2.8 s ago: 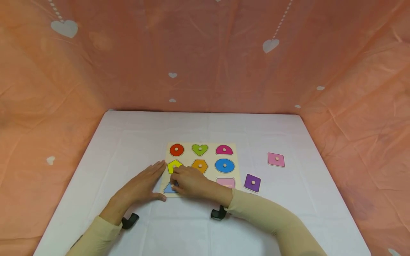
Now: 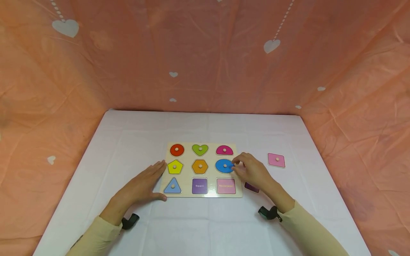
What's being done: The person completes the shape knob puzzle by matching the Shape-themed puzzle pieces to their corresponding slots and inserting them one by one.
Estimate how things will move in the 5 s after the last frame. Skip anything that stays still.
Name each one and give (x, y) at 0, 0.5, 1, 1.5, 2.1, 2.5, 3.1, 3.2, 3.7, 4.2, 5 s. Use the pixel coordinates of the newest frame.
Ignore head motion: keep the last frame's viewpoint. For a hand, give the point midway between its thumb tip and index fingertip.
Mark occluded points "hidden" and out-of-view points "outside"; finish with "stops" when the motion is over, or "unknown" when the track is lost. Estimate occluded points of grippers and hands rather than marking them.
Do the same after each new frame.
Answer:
purple square puzzle piece: (252, 186) (252, 186) (253, 183) (252, 183) (252, 182) (250, 176) (236, 172) (233, 173) (221, 175) (210, 181) (199, 185)
right hand: (230, 167) (244, 172) (251, 183) (252, 185) (252, 183) (249, 177) (235, 174) (233, 174) (221, 176) (209, 182) (197, 187)

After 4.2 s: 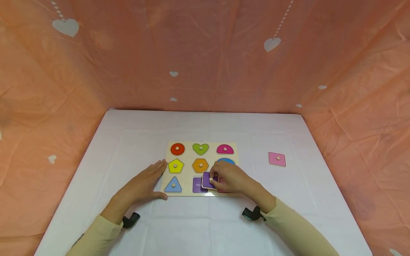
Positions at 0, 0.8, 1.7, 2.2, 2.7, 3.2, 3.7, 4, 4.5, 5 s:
purple square puzzle piece: (210, 181) (200, 184) stops
right hand: (209, 181) (198, 186) (198, 186) (200, 186) (210, 181) (226, 172) (246, 162) (257, 159) (270, 157) (276, 159)

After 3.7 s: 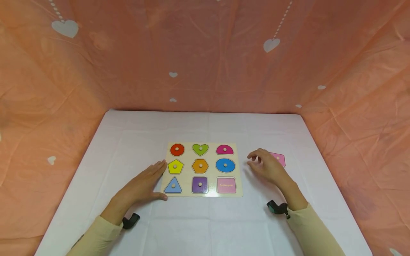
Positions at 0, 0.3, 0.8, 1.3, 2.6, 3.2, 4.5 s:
pink rectangle puzzle piece: (278, 159) (278, 159) (278, 159) (276, 159) (267, 159) (253, 162) (226, 184)
right hand: (246, 162) (256, 159) (269, 158) (276, 159) (267, 159) (253, 162) (226, 185)

